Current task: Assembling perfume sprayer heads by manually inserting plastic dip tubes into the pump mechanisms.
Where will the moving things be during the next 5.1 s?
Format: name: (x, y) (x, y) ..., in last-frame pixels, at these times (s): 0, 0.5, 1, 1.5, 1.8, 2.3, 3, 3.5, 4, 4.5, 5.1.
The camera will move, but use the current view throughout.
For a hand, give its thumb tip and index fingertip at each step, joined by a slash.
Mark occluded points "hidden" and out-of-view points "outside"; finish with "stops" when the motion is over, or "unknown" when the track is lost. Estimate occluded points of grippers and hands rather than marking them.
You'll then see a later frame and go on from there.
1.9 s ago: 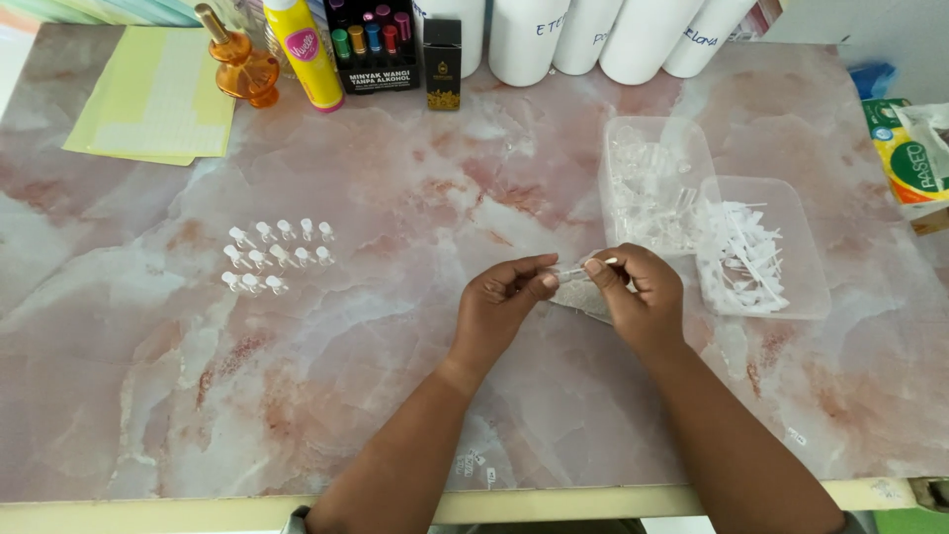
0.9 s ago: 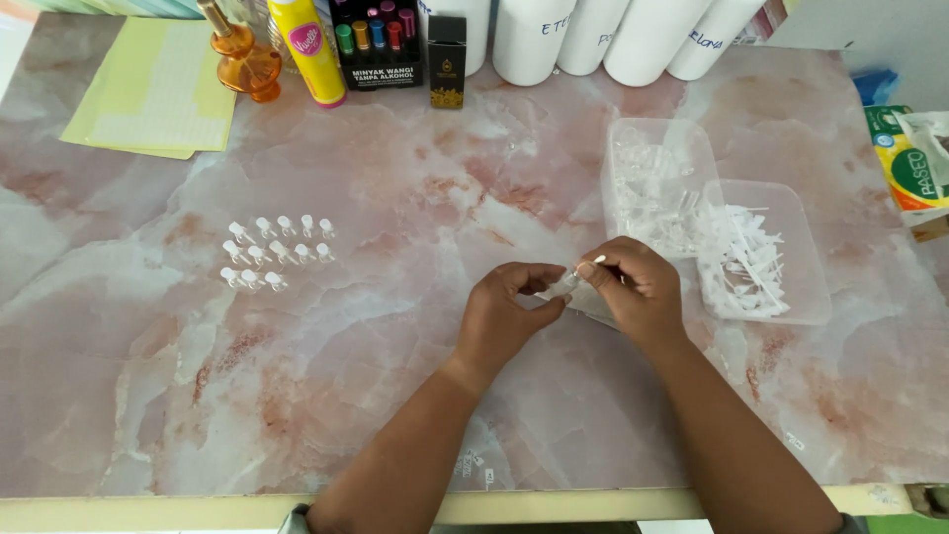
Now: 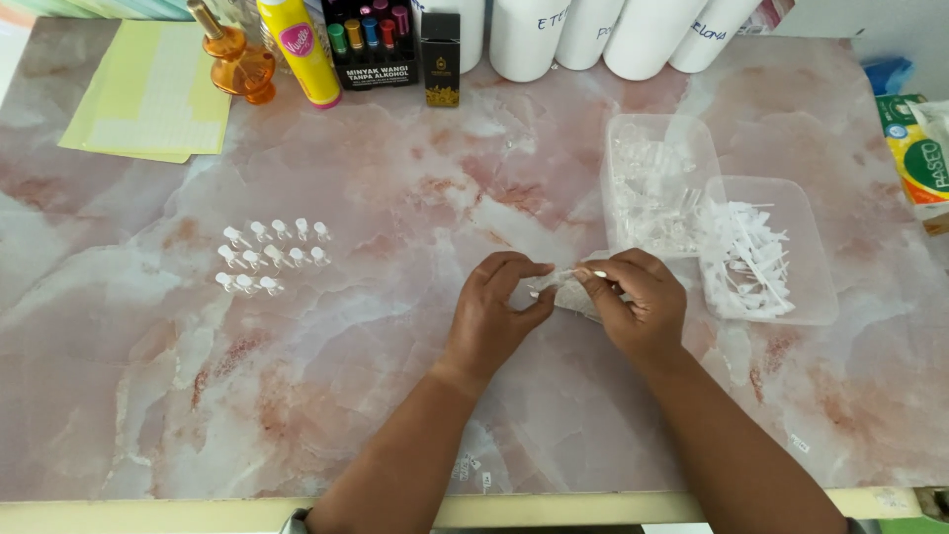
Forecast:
white cotton swab: (575, 274) (575, 278) (597, 265) (580, 288) (574, 279) (571, 286) (578, 275) (576, 274) (578, 272) (593, 260) (577, 274)
right hand: (584, 270)/(580, 268) (587, 273)/(584, 270) (611, 244)/(604, 258) (586, 285)/(583, 277) (587, 273)/(584, 275) (579, 279)/(565, 272) (579, 268)/(581, 279) (580, 266)/(579, 258) (580, 266)/(582, 259) (606, 253)/(599, 256) (587, 263)/(586, 275)

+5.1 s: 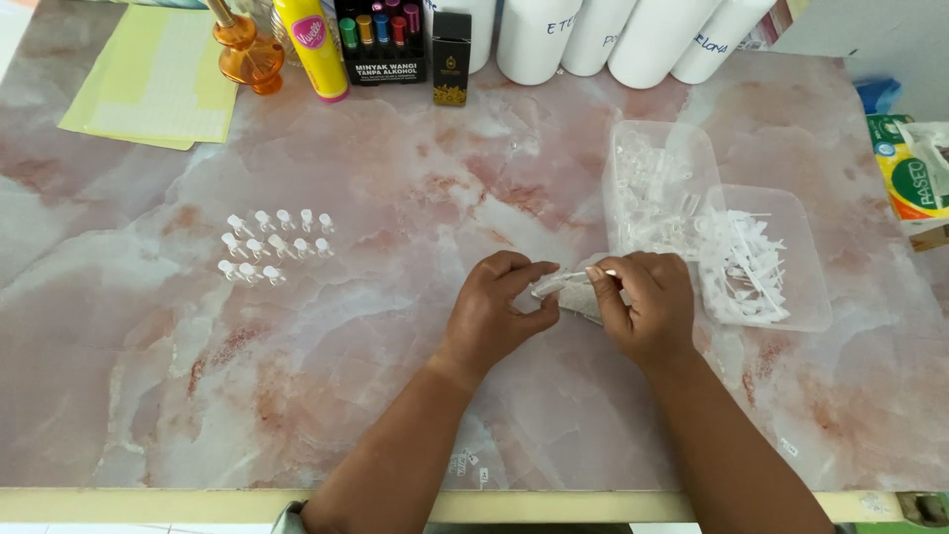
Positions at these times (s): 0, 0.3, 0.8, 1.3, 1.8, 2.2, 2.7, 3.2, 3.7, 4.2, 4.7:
small clear glass vial: (550, 283) (550, 282) (556, 278) (547, 288) (543, 284) (543, 268) (505, 241) (530, 246) (549, 263) (557, 265) (559, 270)
white cotton swab: (584, 274) (578, 272) (583, 270) (566, 282) (591, 268) (601, 267) (557, 248) (548, 248) (537, 248) stops
off-white wiping cloth: (584, 301) (584, 301) (584, 301) (584, 301) (584, 301) (584, 301) (584, 301) (590, 304) (571, 282) (585, 299) (579, 314)
left hand: (555, 291)/(554, 264) (558, 289)/(560, 259) (559, 286)/(563, 256) (557, 291)/(560, 268) (557, 295)/(548, 255) (537, 264)/(543, 244) (508, 247)/(506, 221) (534, 263)/(521, 225) (557, 282)/(550, 255) (558, 281)/(564, 257) (569, 297)/(562, 264)
right hand: (593, 265)/(592, 277) (588, 262)/(580, 274) (586, 264)/(584, 266) (567, 274)/(565, 281) (603, 261)/(595, 261) (603, 269)/(607, 259) (559, 262)/(549, 252) (591, 309)/(589, 294) (565, 298)/(559, 280) (575, 287)/(576, 278) (577, 280)/(580, 265)

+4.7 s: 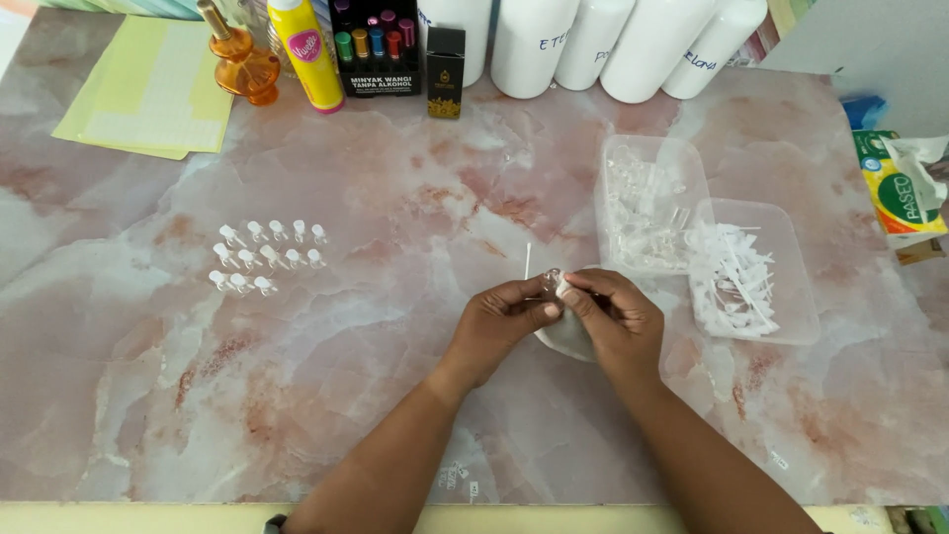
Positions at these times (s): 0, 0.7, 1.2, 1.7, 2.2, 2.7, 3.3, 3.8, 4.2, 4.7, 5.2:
small clear glass vial: (550, 282) (554, 287) (555, 286) (551, 293) (549, 297) (553, 304) (555, 301) (550, 300) (537, 293) (543, 307) (556, 308)
off-white wiping cloth: (568, 326) (572, 332) (570, 334) (567, 334) (565, 339) (570, 343) (575, 336) (560, 349) (561, 343) (576, 322) (581, 319)
left hand: (559, 309)/(553, 276) (554, 307)/(536, 250) (560, 303)/(559, 271) (551, 308)/(504, 240) (564, 321)/(554, 289) (568, 322)/(551, 276) (566, 319)/(561, 285) (565, 309)/(562, 282) (553, 300)/(550, 271) (554, 313)/(553, 280) (562, 316)/(566, 286)
right hand: (568, 291)/(571, 277) (567, 290)/(577, 285) (565, 289)/(575, 286) (566, 289)/(586, 265) (568, 294)/(590, 276) (567, 289)/(587, 276) (573, 289)/(590, 275) (584, 298)/(592, 273) (579, 299)/(590, 276) (561, 303)/(572, 290) (597, 282)/(611, 276)

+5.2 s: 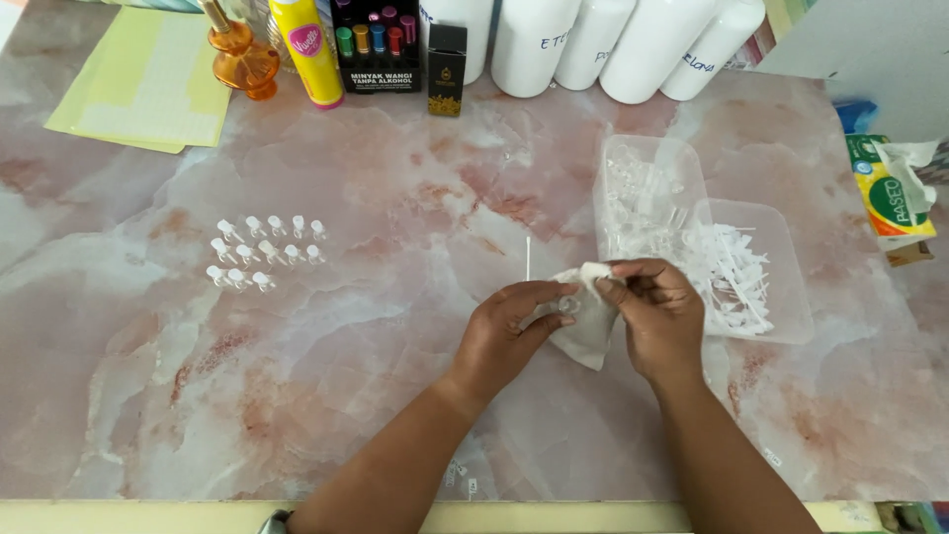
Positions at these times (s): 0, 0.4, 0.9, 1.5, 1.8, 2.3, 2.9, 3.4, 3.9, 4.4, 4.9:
small clear glass vial: (560, 307) (548, 291) (535, 302) (550, 307) (559, 310) (559, 310) (559, 310) (559, 310) (559, 310) (543, 306) (543, 306)
off-white wiping cloth: (586, 317) (575, 337) (667, 332) stops
white plastic cap with dip tube: hidden hidden hidden hidden hidden hidden hidden hidden (813, 255) (578, 291) (561, 295)
left hand: (566, 315)/(570, 285) (553, 299)/(561, 277) (539, 317)/(534, 286) (527, 317)/(532, 254) (791, 296)/(762, 254) (809, 251)/(741, 258) (857, 258)/(773, 259) (858, 251)/(785, 259) (820, 300)/(815, 254) (553, 332)/(541, 281) (550, 317)/(544, 294)
right hand: (601, 282)/(614, 276) (602, 303)/(609, 274) (562, 320)/(553, 286) (566, 315)/(565, 273) (794, 280)/(808, 253) (748, 283)/(747, 275) (768, 288)/(775, 258) (733, 287)/(729, 278) (828, 252)/(828, 234) (581, 289)/(581, 269) (566, 298)/(566, 280)

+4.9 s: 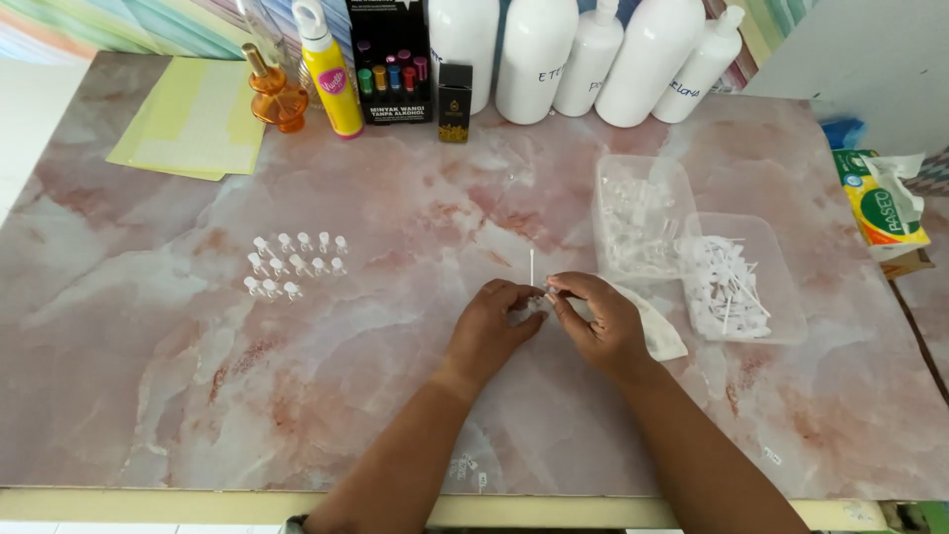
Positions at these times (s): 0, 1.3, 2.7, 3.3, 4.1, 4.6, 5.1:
small clear glass vial: (535, 304) (537, 300) (342, 296) (313, 300) (318, 290) stops
white plastic cap with dip tube: (550, 292) (550, 296) (343, 285) (311, 294) (315, 284) stops
left hand: (543, 316)/(537, 295) (540, 317)/(534, 276) (357, 335)/(319, 301) (355, 327)/(300, 305) (353, 323)/(301, 305) (354, 324)/(301, 306) (543, 259)/(544, 234)
right hand: (555, 296)/(553, 278) (563, 300)/(563, 274) (347, 307)/(350, 272) (321, 311)/(327, 290) (338, 304)/(345, 302) (341, 304)/(346, 306) (539, 266)/(542, 263)

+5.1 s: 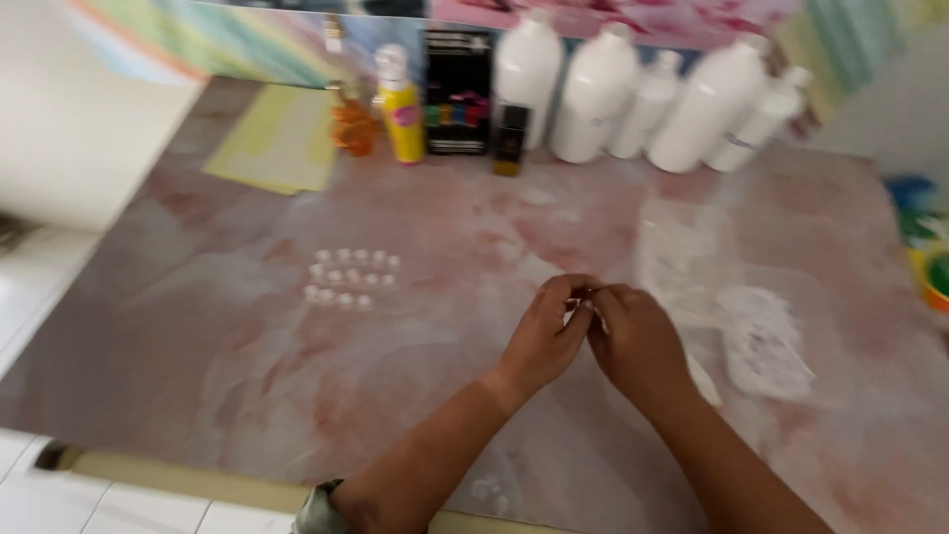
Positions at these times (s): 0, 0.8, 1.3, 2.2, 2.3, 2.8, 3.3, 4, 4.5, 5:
white cotton swab: (577, 314) (577, 314) (577, 314) (577, 314) (577, 314) (577, 314) (577, 314) (574, 319) (598, 322) (595, 332)
small clear glass vial: hidden hidden hidden (666, 268) (623, 287) (559, 325) stops
left hand: (590, 305)/(594, 281) (766, 259)/(737, 242) (758, 255)/(745, 272) (654, 274)/(639, 265) (614, 292)/(620, 281) (570, 333)/(562, 313) (582, 341)/(573, 322) (573, 324)/(570, 310) (575, 327)/(573, 314) (578, 341)/(573, 310)
right hand: (585, 311)/(588, 308) (742, 288)/(750, 264) (724, 316)/(720, 296) (663, 287)/(678, 272) (627, 311)/(634, 300) (607, 337)/(607, 326) (602, 341)/(600, 329) (587, 326)/(579, 317) (611, 325)/(610, 320) (611, 334)/(606, 320)

